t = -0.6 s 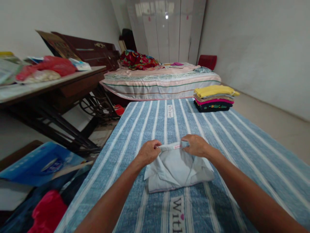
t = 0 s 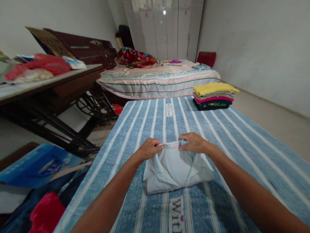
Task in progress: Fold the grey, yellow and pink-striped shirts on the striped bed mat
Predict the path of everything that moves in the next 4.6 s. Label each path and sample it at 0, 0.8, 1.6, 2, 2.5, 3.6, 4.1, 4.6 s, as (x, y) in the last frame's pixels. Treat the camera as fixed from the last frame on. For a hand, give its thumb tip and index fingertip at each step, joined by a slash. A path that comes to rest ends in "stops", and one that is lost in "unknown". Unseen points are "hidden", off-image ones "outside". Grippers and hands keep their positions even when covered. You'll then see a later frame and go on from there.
left hand: (165, 147)/(157, 152) (164, 149)/(164, 150) (165, 160)/(166, 163) (165, 165)/(166, 168) (164, 147)/(162, 151) (163, 144)/(162, 145) (162, 151)/(161, 144) (162, 150)/(162, 146)
right hand: (181, 148)/(181, 146) (181, 146)/(182, 146) (186, 154)/(186, 158) (188, 160)/(187, 165) (181, 145)/(184, 147) (188, 147)/(187, 139) (188, 140)/(189, 134) (165, 175)/(169, 171)

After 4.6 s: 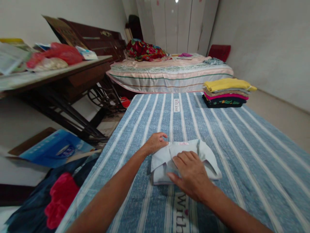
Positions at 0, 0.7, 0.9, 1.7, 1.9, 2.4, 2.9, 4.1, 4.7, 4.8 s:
left hand: (169, 144)/(168, 140) (158, 156)/(162, 147) (158, 160)/(162, 148) (156, 153)/(159, 145) (155, 150)/(159, 145) (158, 151)/(160, 149) (158, 150)/(159, 149) (156, 153)/(157, 153) (163, 146)/(172, 145) (163, 146)/(173, 148)
right hand: (172, 168)/(176, 164) (182, 160)/(182, 162) (182, 159)/(181, 161) (182, 159)/(182, 163) (181, 159)/(182, 164) (180, 159)/(180, 162) (178, 161)/(178, 161) (168, 148)/(167, 149) (168, 157)/(172, 160) (170, 158)/(172, 161)

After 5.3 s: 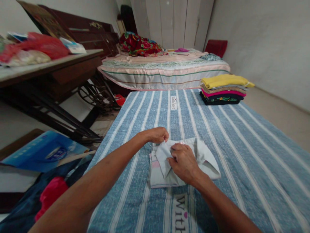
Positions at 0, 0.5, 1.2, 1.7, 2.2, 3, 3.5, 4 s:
left hand: (161, 142)/(165, 146) (164, 141)/(165, 145) (173, 140)/(172, 141) (197, 165)/(195, 162) (189, 160)/(189, 161) (194, 158)/(195, 159) (190, 156)/(191, 161) (186, 154)/(187, 157)
right hand: (169, 159)/(171, 163) (169, 158)/(171, 161) (196, 157)/(190, 158) (205, 149)/(193, 146) (206, 145)/(192, 146) (204, 142)/(192, 144) (201, 140)/(194, 144) (193, 147)/(192, 149)

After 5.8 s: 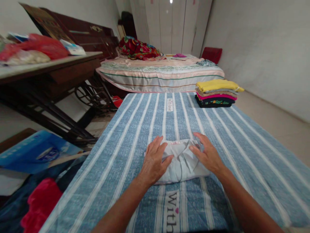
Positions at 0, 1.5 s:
pale grey collared shirt: (178, 161) (172, 161)
left hand: (170, 157)/(168, 146) (150, 151)/(153, 149)
right hand: (191, 148)/(192, 136) (198, 173)/(194, 166)

